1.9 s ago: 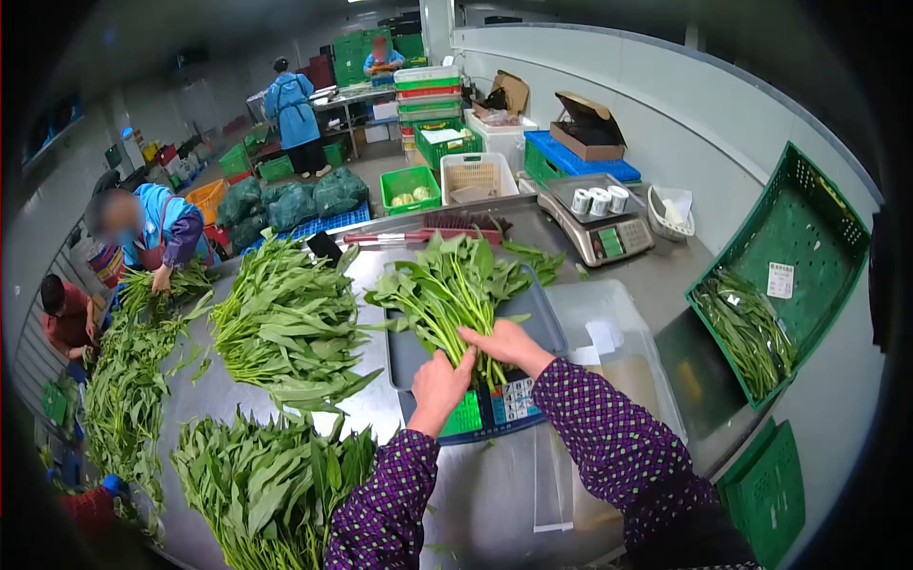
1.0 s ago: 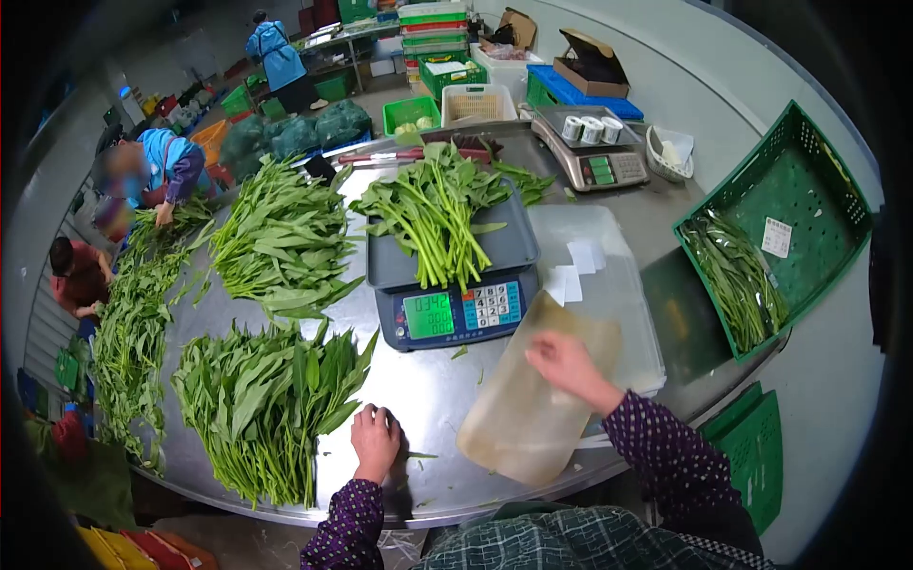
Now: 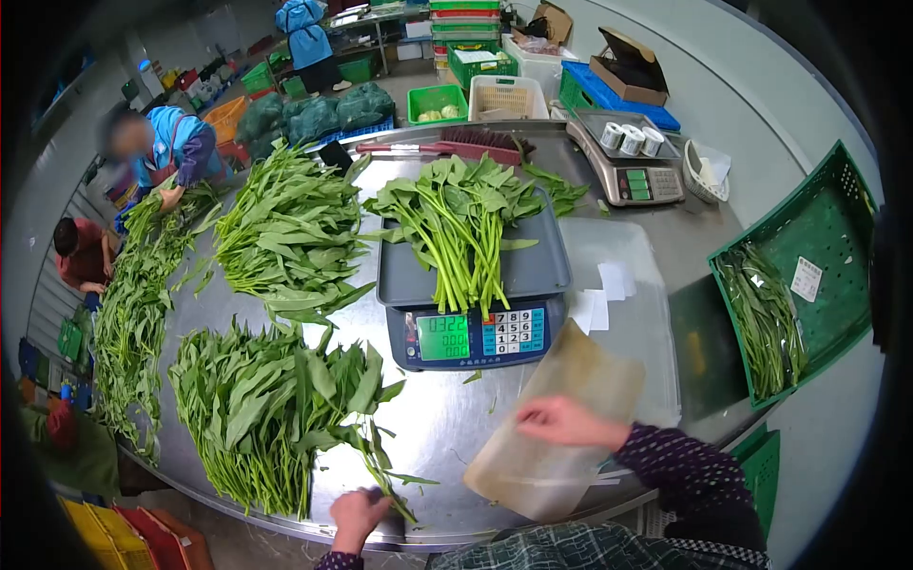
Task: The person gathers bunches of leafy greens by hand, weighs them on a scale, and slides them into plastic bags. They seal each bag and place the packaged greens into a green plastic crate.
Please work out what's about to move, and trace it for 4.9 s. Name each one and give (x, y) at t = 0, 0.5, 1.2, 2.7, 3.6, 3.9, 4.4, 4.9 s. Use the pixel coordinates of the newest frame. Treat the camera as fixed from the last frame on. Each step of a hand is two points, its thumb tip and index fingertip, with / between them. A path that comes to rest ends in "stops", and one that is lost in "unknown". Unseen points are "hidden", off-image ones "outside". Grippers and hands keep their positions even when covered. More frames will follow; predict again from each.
bunch of leafy greens: (459, 228) (464, 220) (640, 325) (633, 422) (689, 498) (667, 508) (652, 511) (650, 516)
translucent tan plastic sheet: (556, 420) (556, 420) (556, 420) (666, 417) (703, 502) (683, 510) (673, 515) (672, 524)
clear plastic bag: (613, 321) (613, 321) (613, 321) (613, 321) (613, 321) (613, 321) (613, 321) (608, 338)
left hand: (390, 500)/(367, 495) (451, 235)/(446, 260) (580, 355)/(591, 330) (622, 403)/(589, 372) (603, 460)/(612, 425) (609, 438)/(614, 414) (600, 447)/(601, 438) (577, 448)/(580, 438)
right hand: (519, 428)/(521, 422) (482, 239)/(489, 263) (612, 352)/(614, 324) (632, 385)/(648, 328) (672, 499)/(709, 454) (651, 520)/(687, 472) (634, 527)/(670, 475) unknown

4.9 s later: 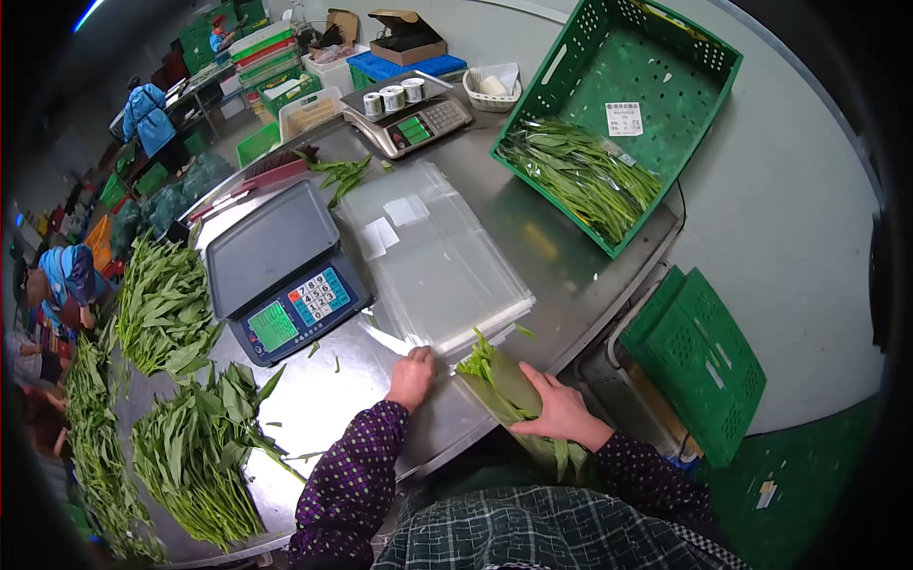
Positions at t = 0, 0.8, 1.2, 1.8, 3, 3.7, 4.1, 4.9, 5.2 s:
bunch of leafy greens: (524, 403) (526, 413) (552, 411) (508, 409) (515, 409) (456, 417) (434, 400) (387, 330) (409, 327)
translucent tan plastic sheet: (524, 401) (526, 411) (549, 414) (505, 406) (510, 409) (462, 406) (437, 388) (419, 333) (441, 336)
clear plastic bag: (431, 268) (435, 283) (434, 289) (439, 275) (447, 299) (423, 334) (420, 384) (388, 355) (407, 355)
left hand: (430, 371)/(428, 361) (440, 365)/(440, 361) (456, 373)/(452, 369) (415, 326)/(412, 324) (462, 384)/(464, 369) (397, 401)/(395, 370) (410, 469)/(416, 449) (320, 335)/(317, 311) (395, 365)/(397, 358)

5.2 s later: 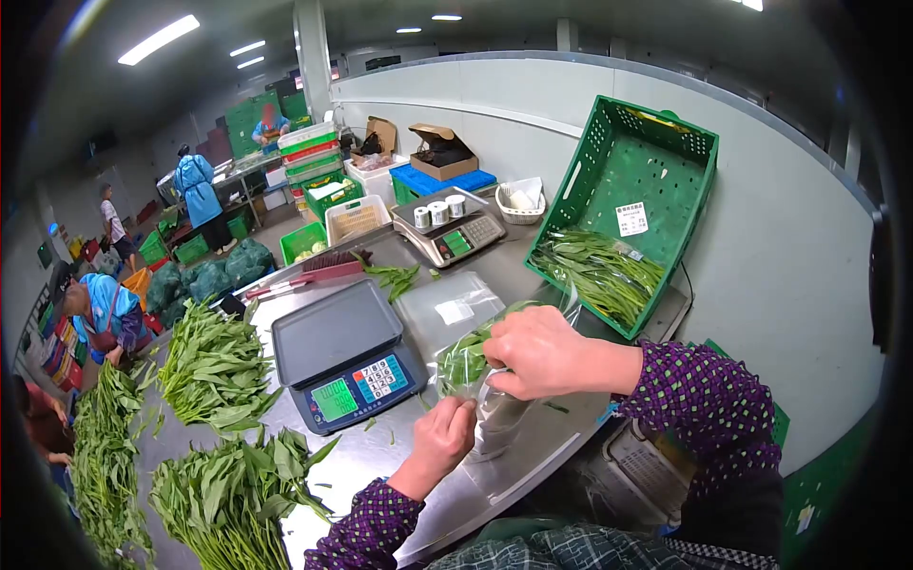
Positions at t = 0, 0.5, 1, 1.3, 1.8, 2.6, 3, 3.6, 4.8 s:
bunch of leafy greens: (485, 378) (498, 369) (508, 367) (516, 352) (520, 346) (512, 444) (511, 458) (509, 460) (504, 441)
translucent tan plastic sheet: (496, 399) (498, 397) (508, 395) (605, 171) (555, 324) stops
clear plastic bag: (491, 388) (501, 382) (510, 381) (519, 364) (521, 353) (512, 444) (511, 458) (509, 460) (504, 441)
left hand: (468, 412)/(473, 404) (478, 408)/(482, 393) (487, 420)/(498, 406) (484, 364)/(474, 357) (435, 316)/(427, 326) (515, 554)/(520, 546) (508, 562)/(511, 557) (509, 567)/(506, 561) (545, 521)/(541, 508)
right hand: (492, 379)/(505, 360) (514, 400)/(521, 381) (529, 384)/(544, 372) (653, 136)/(659, 103) (566, 322)/(569, 311) (531, 550)/(534, 541) (574, 561)/(575, 550) (640, 561)/(640, 558) (533, 455)/(531, 447)

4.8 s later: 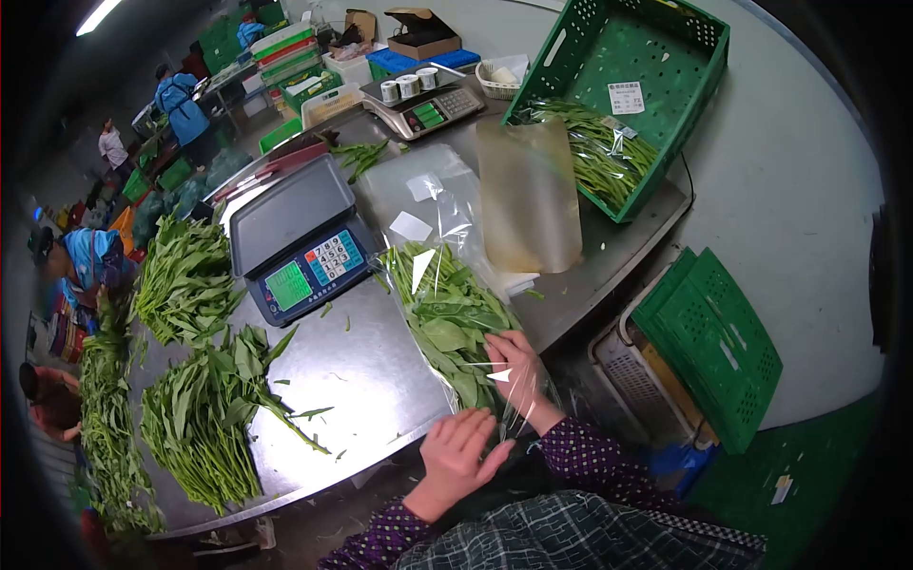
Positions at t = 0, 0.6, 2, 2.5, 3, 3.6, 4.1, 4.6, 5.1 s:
bunch of leafy greens: (449, 325) (471, 350) (457, 342) (502, 230) (614, 113) (586, 131) stops
translucent tan plastic sheet: (529, 197) (529, 197) (529, 197) (529, 197) (530, 217) (529, 208) (399, 277) (342, 298) (342, 298)
single leafy stalk: (282, 413) (282, 413) (282, 413) (282, 413) (282, 413) (282, 413) (282, 413) (257, 397) hidden
clear plastic bag: (449, 325) (471, 350) (457, 342) (502, 230) (614, 113) (586, 131) stops
left hand: (495, 434)/(489, 416) (473, 330)/(466, 296) (430, 435)/(429, 406) (542, 225)/(540, 203) (512, 253)/(482, 252) (531, 239)/(532, 252) (352, 359)/(340, 367) (226, 472)/(221, 475) (207, 460)/(196, 465)
right hand: (492, 347)/(491, 336) (536, 461)/(537, 459) (539, 364)/(524, 346) (534, 253)/(547, 203) (597, 106)/(592, 89) (527, 194)/(528, 181) (396, 281)/(389, 272) (248, 443)/(259, 450) (203, 457)/(208, 452)

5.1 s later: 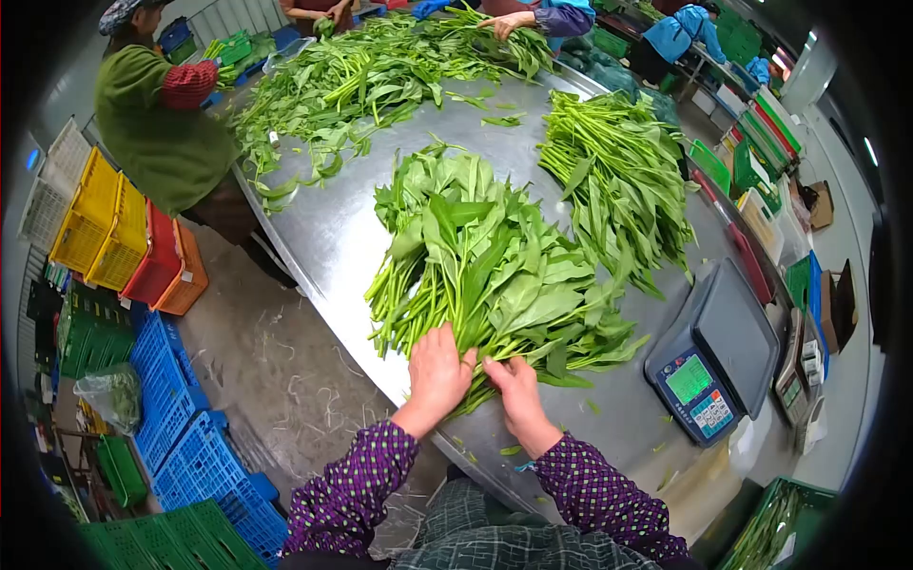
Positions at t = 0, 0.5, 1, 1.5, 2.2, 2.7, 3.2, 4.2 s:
bunch of leafy greens: (499, 313) (487, 307) (525, 297) (548, 289) (658, 372) (610, 451) (602, 457) (597, 462)
left hand: (473, 353)/(448, 327) (460, 323)/(458, 316) (509, 348)/(513, 338) (498, 332)/(475, 293) (585, 449)/(586, 433) (605, 509)/(597, 491) (581, 513)/(580, 497) (581, 525)/(578, 513)
right hand: (484, 360)/(486, 351) (494, 331)/(495, 324) (510, 325)/(525, 326) (542, 325)/(542, 310) (643, 447)/(647, 416) (581, 519)/(603, 490) (568, 537)/(593, 489) (584, 521)/(578, 509)

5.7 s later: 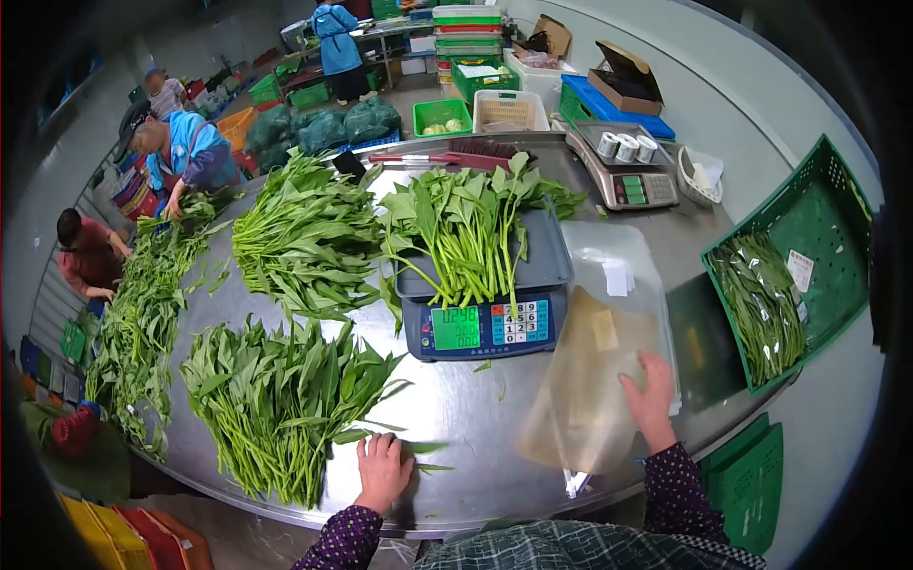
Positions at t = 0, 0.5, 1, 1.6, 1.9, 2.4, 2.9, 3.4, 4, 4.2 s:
small bunch of leafy stalks: hidden hidden hidden hidden (208, 412) (214, 396) (340, 388) (374, 396) (306, 419) (312, 419)
single leafy stalk: hidden hidden hidden hidden hidden hidden hidden hidden (384, 359) (393, 265)
left hand: (411, 457)/(399, 442) (326, 464)/(305, 456) (257, 456)/(256, 464) (234, 447)/(231, 452) (240, 442)/(234, 450) (256, 421)/(259, 422) (376, 428)/(387, 430) (412, 432)/(419, 424) (335, 443)/(356, 442) (355, 450)/(368, 452)
right hand: (623, 375)/(638, 359) (515, 396)/(516, 387) (430, 480)/(430, 467) (452, 484)/(454, 474) (449, 489)/(452, 478) (409, 463)/(413, 451) (442, 329)/(446, 341) (446, 416)/(453, 405) (450, 441)/(452, 434) (457, 372)/(464, 364)

